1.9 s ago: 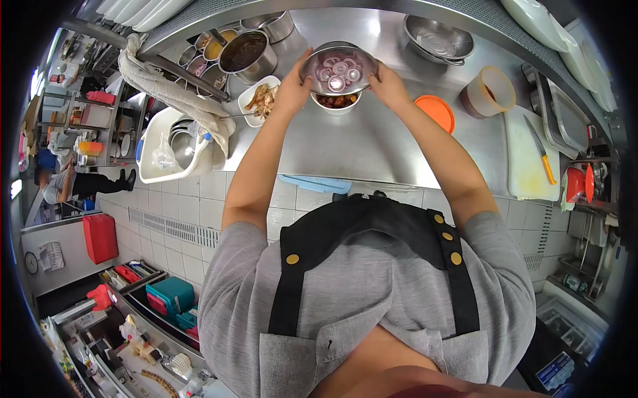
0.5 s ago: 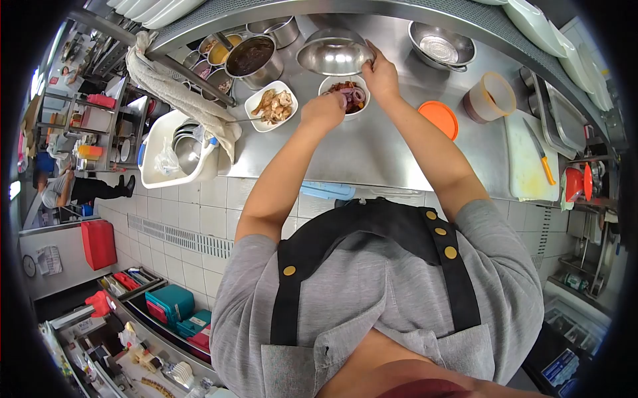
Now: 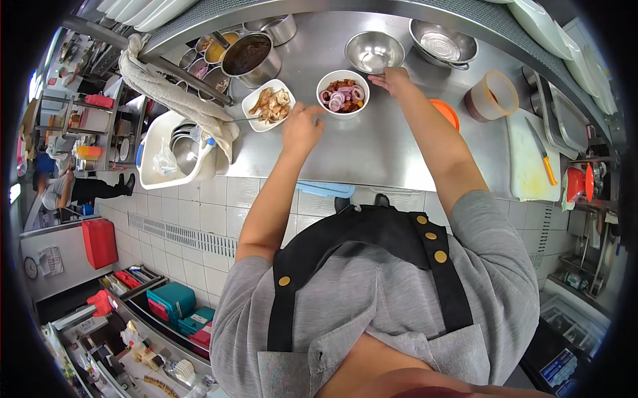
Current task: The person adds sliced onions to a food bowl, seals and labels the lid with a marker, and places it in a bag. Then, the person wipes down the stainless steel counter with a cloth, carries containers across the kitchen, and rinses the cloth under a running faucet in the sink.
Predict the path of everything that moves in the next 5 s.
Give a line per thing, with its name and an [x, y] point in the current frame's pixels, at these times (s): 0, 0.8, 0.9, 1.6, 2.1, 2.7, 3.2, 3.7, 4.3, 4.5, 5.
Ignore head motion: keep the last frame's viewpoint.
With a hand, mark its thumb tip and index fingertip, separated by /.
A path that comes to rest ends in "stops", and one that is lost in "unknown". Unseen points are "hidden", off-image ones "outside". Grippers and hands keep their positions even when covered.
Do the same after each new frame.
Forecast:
sliced red onion rings: [342, 98] [343, 97] [344, 98] [274, 168] [188, 271] [153, 248] [119, 303] [146, 342] [143, 351] stops
white paper food bowl: [343, 94] [345, 92] [345, 93] [267, 168] [180, 275] [150, 249] [119, 299] [148, 340] [149, 349] stops
blue wiping cloth: hidden hidden hidden hidden hidden [175, 369] [175, 369] [180, 368] [170, 363] [167, 361] [172, 356]
left hand: [319, 121]/[321, 111] [337, 81]/[333, 78] [326, 88]/[324, 83] [238, 173]/[236, 166] [192, 292]/[183, 291] [167, 329]/[164, 332] [150, 346]/[155, 351] [179, 367]/[181, 371] [153, 355]/[154, 356] [149, 353]/[150, 353] [160, 355]/[160, 358]
right hand: [380, 68]/[380, 68] [355, 105]/[363, 98] [354, 106]/[358, 96] [303, 170]/[298, 142] [205, 259]/[196, 246] [161, 241]/[163, 233] [123, 294]/[120, 290] [145, 333]/[146, 330] [148, 348]/[151, 349] stops

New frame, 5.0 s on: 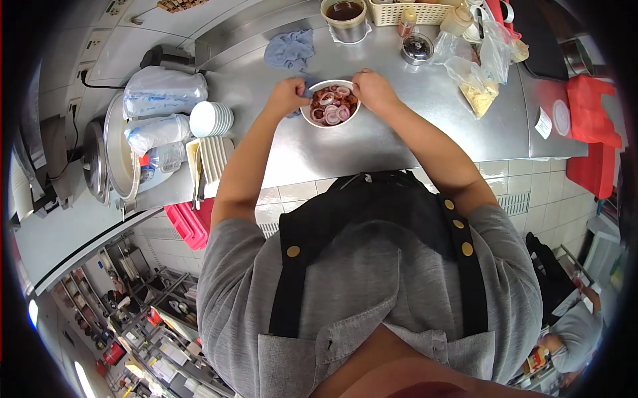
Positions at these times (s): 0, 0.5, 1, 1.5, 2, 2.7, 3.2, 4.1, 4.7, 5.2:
sliced red onion rings: [332, 108] [328, 120] [328, 113] [346, 114] [346, 114] [346, 114] [346, 114] hidden hidden hidden
white paper food bowl: [331, 104] [331, 114] [333, 112] [350, 117] [350, 117] [350, 117] [350, 117] [350, 117] [347, 114] [383, 116]
blue wiping cloth: [300, 91] [292, 89] [296, 113] [281, 93] [293, 80] stops
translucent round plastic lid: [561, 117] [561, 117] [561, 117] [561, 117] [561, 117] [565, 119] [560, 120] [339, 114] [347, 112] [383, 116]
left hand: [305, 105]/[297, 97] [309, 108]/[301, 102] [319, 131]/[307, 133] [249, 75]/[239, 65] unknown
right hand: [353, 85]/[356, 85] [331, 89]/[330, 88] [358, 98]/[360, 97] [383, 131]/[381, 125] [429, 110]/[436, 95] [562, 132]/[564, 129] [560, 130]/[562, 128] [383, 110]/[378, 108] [369, 118]/[370, 104] [406, 121]/[397, 99]

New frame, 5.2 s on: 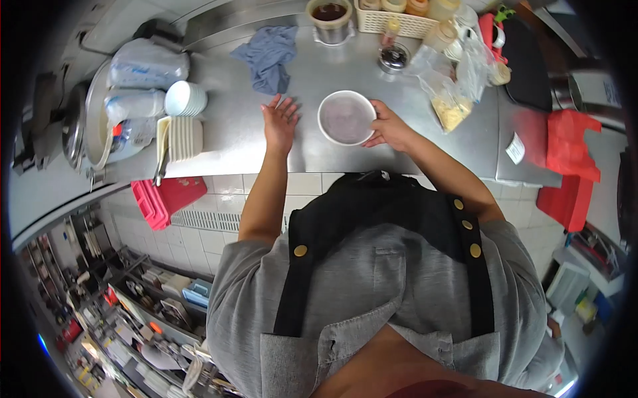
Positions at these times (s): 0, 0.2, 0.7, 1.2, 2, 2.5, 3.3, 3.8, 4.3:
white paper food bowl: [347, 117] [416, 124] [516, 122] [503, 125] stops
translucent round plastic lid: [347, 117] [422, 122] [515, 121] [503, 125] stops
clear bag of yellow food: [449, 107] [449, 107] [458, 106] [468, 113] stops
strip of clear tape: hidden hidden hidden hidden [502, 72] [499, 82] [494, 126] [497, 120] [504, 126]
left hand: [261, 106]/[280, 96] [294, 108]/[309, 104] [477, 121]/[472, 130] [549, 70]/[546, 72] [536, 94]/[537, 105] [517, 128]/[515, 140] [488, 136]/[480, 128] [485, 130]/[475, 126] [500, 130]/[489, 114]
right hand: [368, 125]/[364, 103] [442, 142]/[432, 119] [527, 139]/[526, 122] [525, 122]/[528, 108] [509, 57]/[497, 65] [500, 67]/[504, 72] [502, 117]/[499, 115] [509, 119]/[510, 115] [521, 133]/[513, 118]

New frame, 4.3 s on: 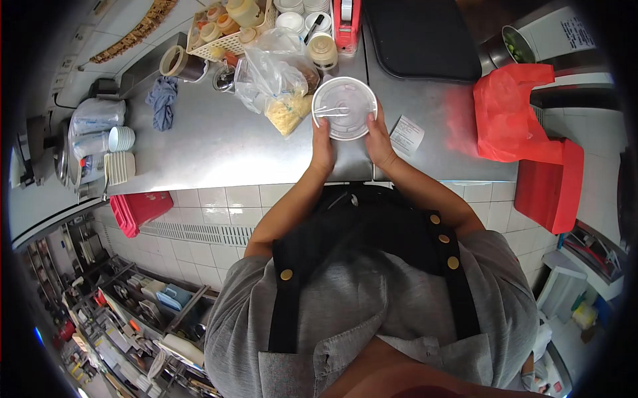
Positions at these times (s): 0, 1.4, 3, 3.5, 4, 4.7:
black marker: [313, 28] hidden [283, 78] [292, 98] [294, 96] [297, 94]
black marker cap: [319, 20] hidden [380, 116] [369, 127] stops
left hand: [320, 118]/[323, 103] [311, 28]/[307, 24] [279, 63]/[296, 72] [310, 89]/[299, 99] stops
right hand: [370, 112]/[368, 96] [444, 115]/[457, 103] [369, 119]/[376, 118] [353, 128]/[363, 128] stops

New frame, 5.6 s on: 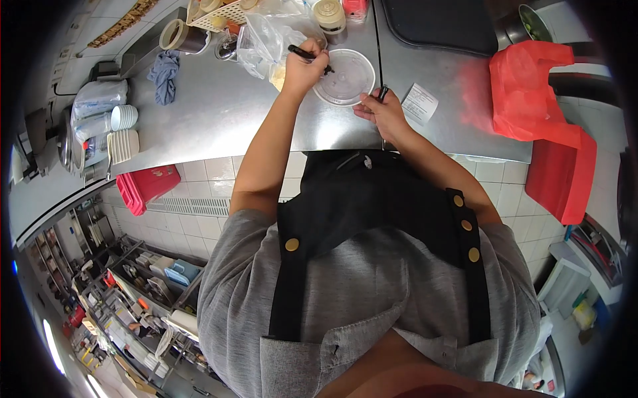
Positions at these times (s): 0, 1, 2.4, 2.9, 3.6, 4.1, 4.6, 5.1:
black marker: [310, 58] [316, 61] [325, 64] [325, 64] [329, 63] [328, 61] [335, 64] [336, 63]
left hand: [327, 53]/[315, 61] [332, 57]/[320, 61] [339, 62]/[326, 67] [340, 61]/[327, 67] [346, 59]/[333, 66] [344, 57]/[334, 62] [350, 62]/[338, 65] [353, 60]/[339, 66]

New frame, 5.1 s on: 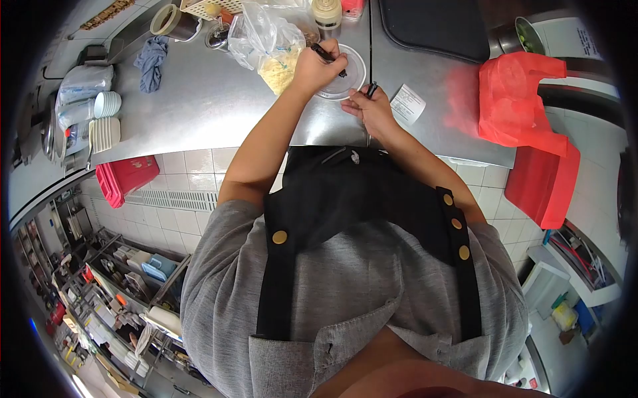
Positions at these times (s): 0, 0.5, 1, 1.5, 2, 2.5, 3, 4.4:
white paper food bowl: [337, 72] [337, 71] [335, 70] [335, 70] [335, 70] [335, 70] [341, 74] [544, 134]
translucent round plastic lid: [337, 72] [337, 71] [335, 70] [335, 70] [335, 70] [335, 70] [341, 74] [544, 134]
black marker: [328, 59] [331, 60] [347, 54] [379, 60] [367, 13] outside outside hidden
black marker cap: [372, 90] [371, 89] [372, 89] [370, 54] [367, 17] outside outside hidden
red plastic carrier bag: [516, 101] [516, 101] [516, 101] [516, 101] [516, 101] [516, 101] [514, 101] [506, 92]
left hand: [345, 57]/[331, 62] [350, 60]/[334, 63] [372, 39]/[358, 56] [400, 53]/[388, 50] [397, 2]/outside [327, 42]/[315, 31] [319, 86]/[321, 63] [525, 122]/[527, 109]
right hand: [351, 90]/[360, 90] [350, 89]/[360, 90] [363, 95]/[362, 91] [389, 72]/[378, 61] outside [479, 105]/[489, 102] [562, 130]/[562, 125] [545, 155]/[555, 138]

